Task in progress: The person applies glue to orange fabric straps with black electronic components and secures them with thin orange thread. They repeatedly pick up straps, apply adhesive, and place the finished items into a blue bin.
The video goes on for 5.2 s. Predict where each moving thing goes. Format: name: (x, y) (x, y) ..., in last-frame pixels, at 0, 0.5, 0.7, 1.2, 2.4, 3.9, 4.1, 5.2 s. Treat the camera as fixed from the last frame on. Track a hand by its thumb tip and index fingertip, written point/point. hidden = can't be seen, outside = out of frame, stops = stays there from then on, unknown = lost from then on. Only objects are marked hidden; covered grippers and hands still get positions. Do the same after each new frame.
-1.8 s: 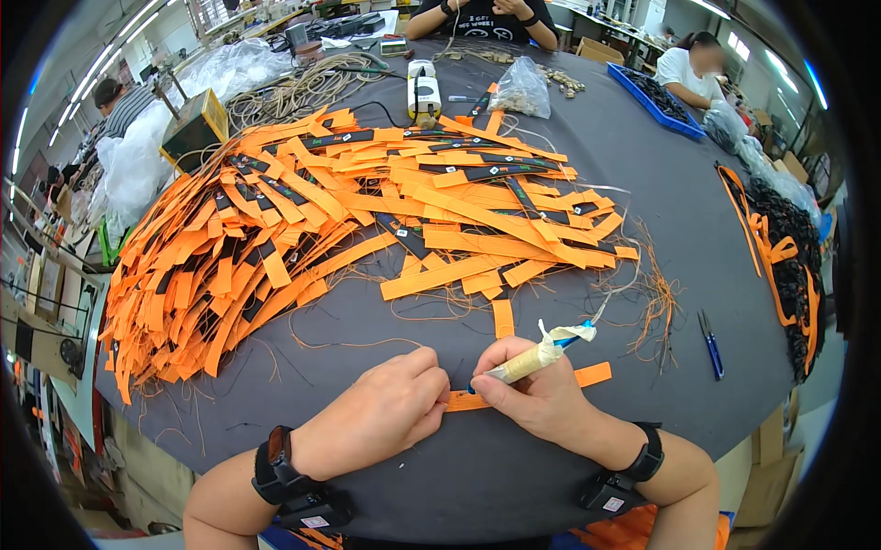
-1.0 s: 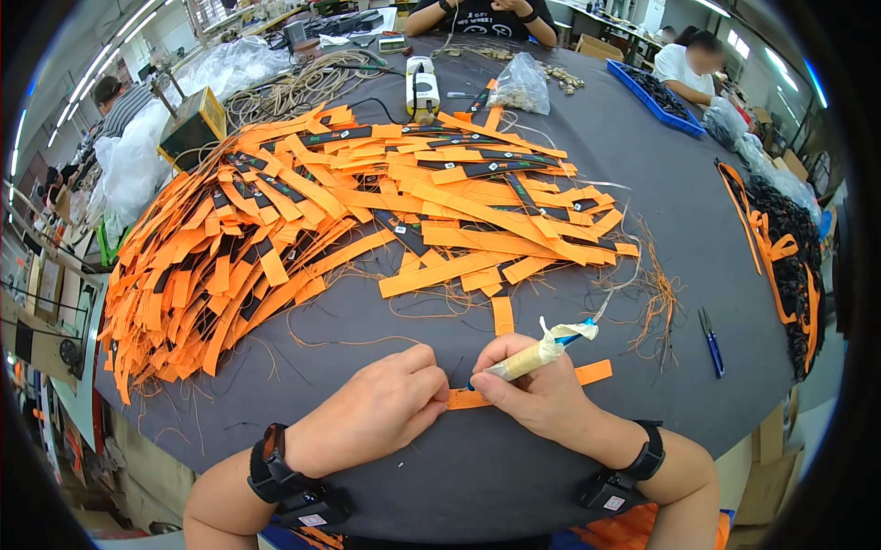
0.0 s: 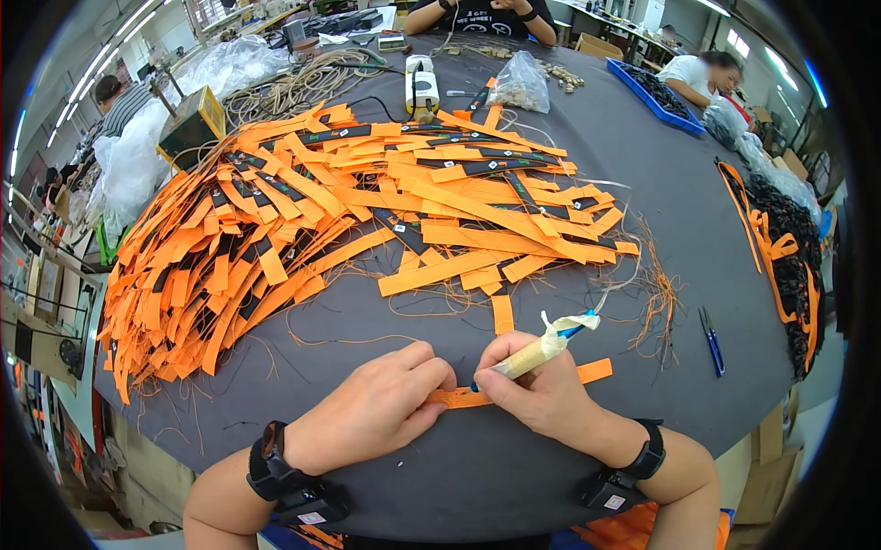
tape-wrapped blue heat pen: (531, 356) (530, 360) (528, 362) (527, 363) (555, 345) (527, 364) (527, 368) (530, 360)
right hand: (476, 375)/(483, 375) (477, 383)/(482, 381) (475, 387)/(482, 382) (472, 388)/(480, 384) (499, 357)/(501, 354) (474, 387)/(481, 382) (472, 391)/(479, 384) (477, 376)/(482, 377)

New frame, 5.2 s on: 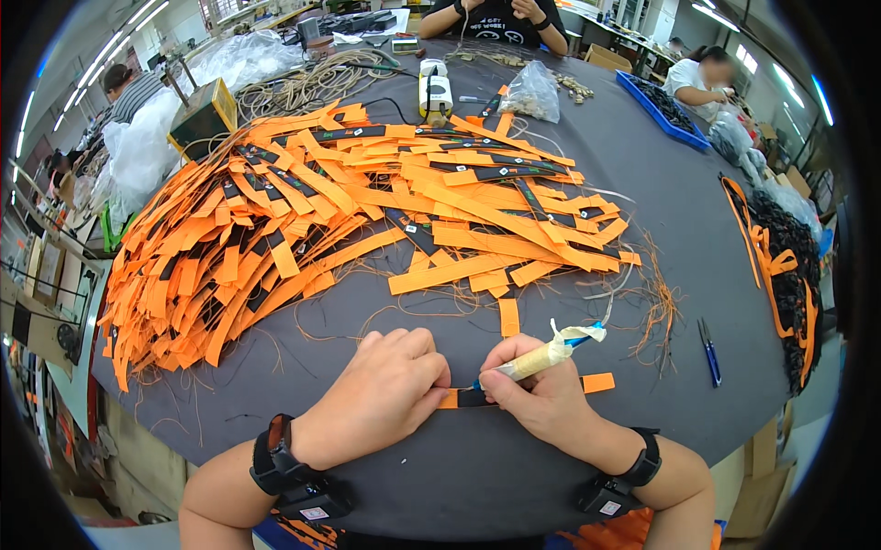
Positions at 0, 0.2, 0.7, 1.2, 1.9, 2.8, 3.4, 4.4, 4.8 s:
tape-wrapped blue heat pen: (534, 362) (534, 361) (533, 362) (555, 340) (742, 268) (750, 285) (727, 308) (734, 305) (734, 326)
orange strap with black label: (512, 395) (512, 394) (514, 393) (511, 393) (526, 419) (239, 398) stops
orange strap with black label: hidden hidden hidden hidden hidden hidden hidden (538, 308) (528, 355)
left hand: (441, 397)/(437, 388) (442, 396)/(438, 391) (446, 396)/(438, 391) (380, 326)/(376, 309) (478, 448)/(480, 433) (453, 328)/(474, 290) (493, 229)/(474, 166) (476, 276)/(473, 259) (468, 360)/(469, 355)
right hand: (481, 376)/(486, 377) (480, 376)/(487, 377) (478, 379)/(485, 377) (505, 351)/(503, 354) (742, 241)/(719, 257) (746, 265)/(731, 276) (715, 290)/(700, 301) (723, 284)/(709, 293) (712, 305)/(703, 311)

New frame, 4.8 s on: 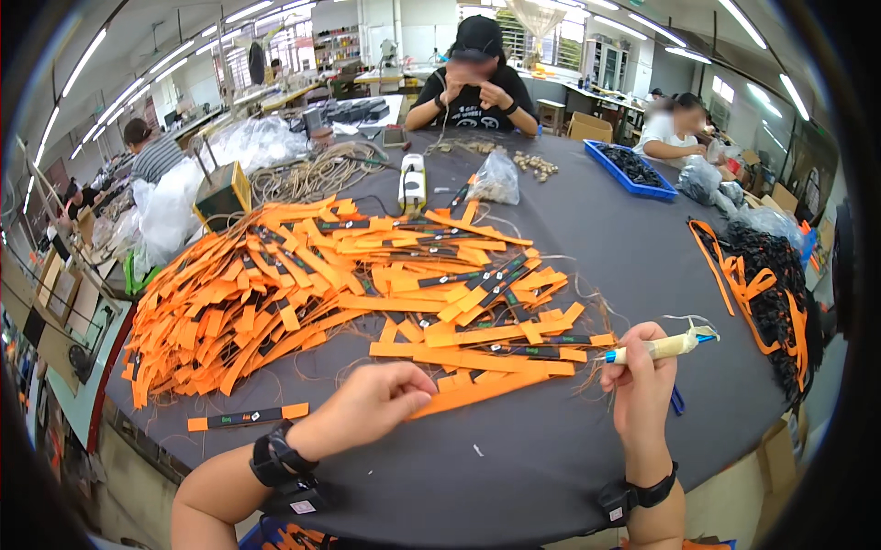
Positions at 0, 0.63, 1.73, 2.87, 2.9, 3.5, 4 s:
tape-wrapped blue heat pen: (658, 349) (496, 375) (502, 380) (479, 404) (479, 405) (504, 388) (494, 378)
orange strap with black label: (475, 393) (456, 422) (456, 421) (465, 415) (465, 416) (451, 413) (450, 403)
left hand: (425, 396)/(428, 393) (409, 421)/(413, 412) (426, 436)/(421, 425) (421, 424)/(412, 422) (421, 423)/(412, 422) (410, 405)/(403, 405) (341, 326)/(341, 306)
right hand: (630, 335)/(624, 342) (459, 388)/(464, 392) (466, 390)/(467, 395) (435, 425)/(440, 421) (435, 425)/(441, 421) (456, 405)/(460, 405) (454, 393)/(456, 394)

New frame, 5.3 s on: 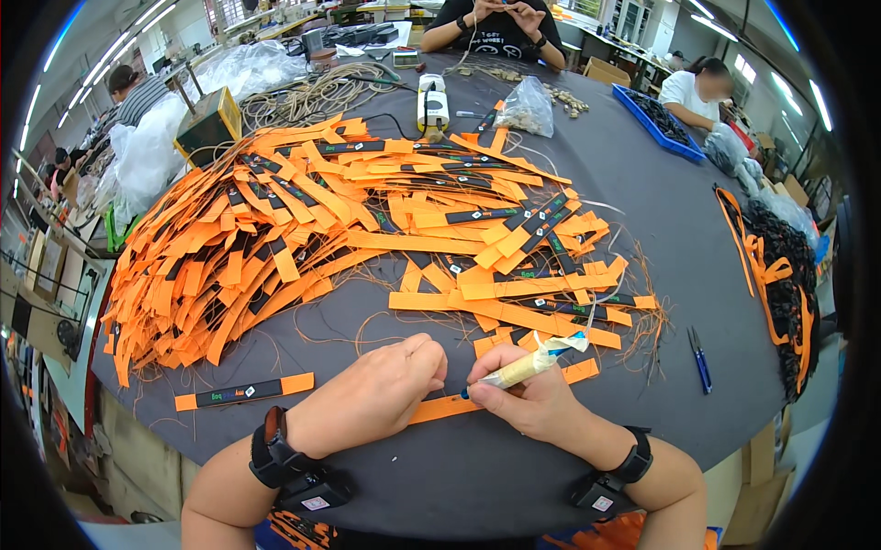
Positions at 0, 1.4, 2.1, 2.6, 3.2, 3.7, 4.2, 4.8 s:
tape-wrapped blue heat pen: (523, 368) (552, 338) (575, 336) (525, 371) (525, 373) (524, 374) (532, 365) (534, 363)
left hand: (434, 387)/(430, 377) (438, 418)/(426, 396) (440, 414)/(443, 397) (444, 422)/(439, 407) (442, 411)/(439, 402) (443, 409)/(439, 401) (432, 388)/(430, 377) (445, 404)/(442, 395)
right hand: (468, 392)/(474, 385) (515, 342)/(513, 345) (529, 352)/(528, 352) (475, 391)/(482, 387) (474, 396)/(479, 390) (472, 396)/(479, 392) (478, 384)/(484, 383) (487, 378)/(489, 378)

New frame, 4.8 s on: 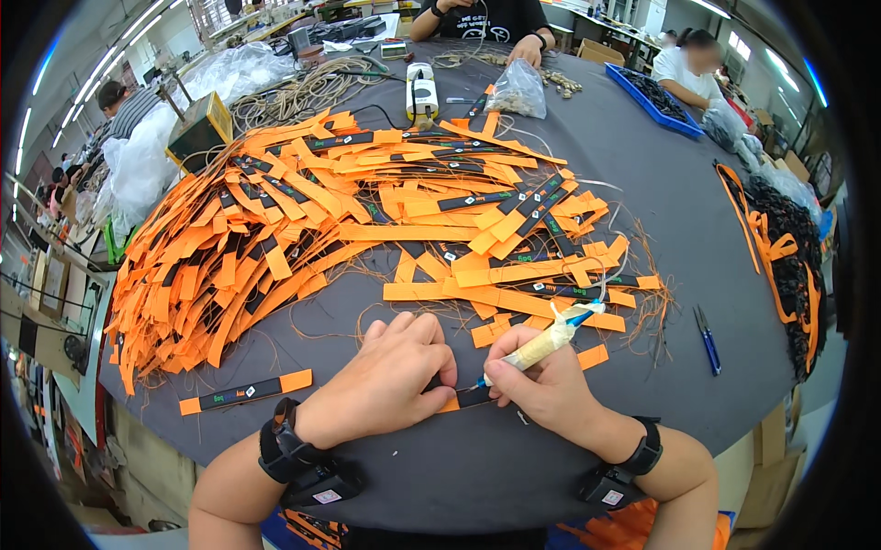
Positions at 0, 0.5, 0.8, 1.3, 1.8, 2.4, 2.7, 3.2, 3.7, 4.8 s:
tape-wrapped blue heat pen: (534, 351) (534, 353) (528, 356) (530, 355) (619, 297) (689, 244) (691, 241) (710, 274) (707, 286) (711, 305)
orange strap with black label: (509, 385) (512, 386) (510, 385) (510, 384) (522, 382) (479, 445) (249, 395) stops
orange strap with black label: hidden hidden hidden hidden hidden hidden hidden (554, 296) (556, 304) (359, 418)
left hand: (445, 396)/(442, 387) (440, 393)/(436, 387) (439, 393)/(437, 387) (444, 391)/(440, 385) (459, 406)/(461, 375) (388, 465)/(403, 454) (207, 420)/(206, 411) (443, 362)/(458, 336) (461, 294)/(460, 287) (364, 451)/(373, 424)
right hand: (486, 368)/(488, 367) (479, 372)/(484, 370) (475, 376)/(482, 372) (474, 376)/(481, 373) (585, 288)/(575, 292) (680, 222)/(665, 230) (683, 219)/(667, 231) (705, 250)/(688, 261) (691, 268)/(677, 278) (686, 290)/(674, 295)

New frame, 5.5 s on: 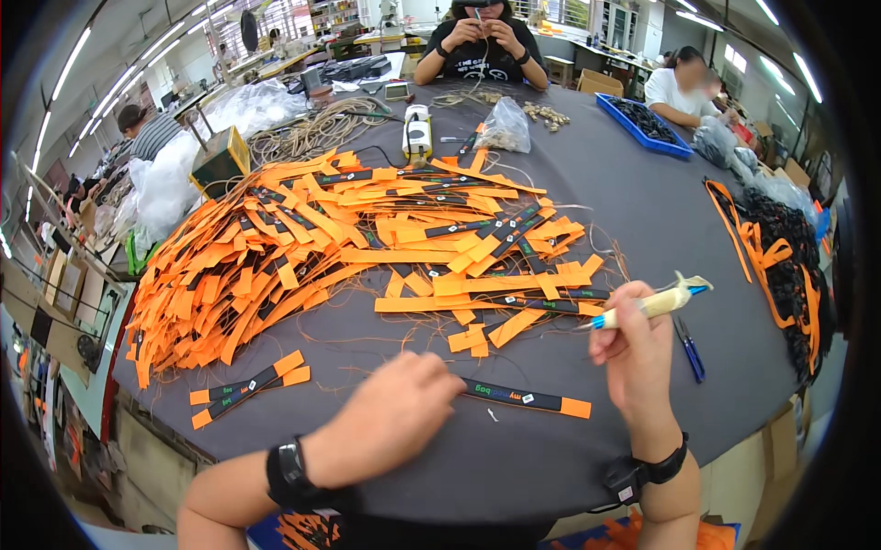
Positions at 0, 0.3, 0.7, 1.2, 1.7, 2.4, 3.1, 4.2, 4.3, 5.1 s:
tape-wrapped blue heat pen: (648, 305) (538, 341) (525, 336) (514, 357) (511, 361) (520, 347) (515, 350) (527, 338) (530, 336) (533, 350)
orange strap with black label: (507, 395) (491, 394) (487, 391) (480, 389) (480, 389) (487, 392) (489, 392) (489, 389) (488, 388) (489, 397)
left hand: (449, 420)/(462, 395) (433, 397)/(433, 378) (432, 392)/(428, 385) (434, 393)/(430, 385) (437, 390)/(432, 385) (427, 369)/(434, 355) (435, 381)/(430, 377) (420, 366)/(421, 350) (427, 387)/(432, 364) (434, 413)/(432, 405)
right hand: (623, 295)/(612, 306) (490, 356)/(494, 358) (478, 349)/(483, 351) (468, 371)/(474, 371) (463, 378)/(470, 377) (477, 356)/(481, 359) (468, 362)/(474, 365) (483, 346)/(485, 349) (489, 342)/(489, 345) (488, 358)/(490, 363)

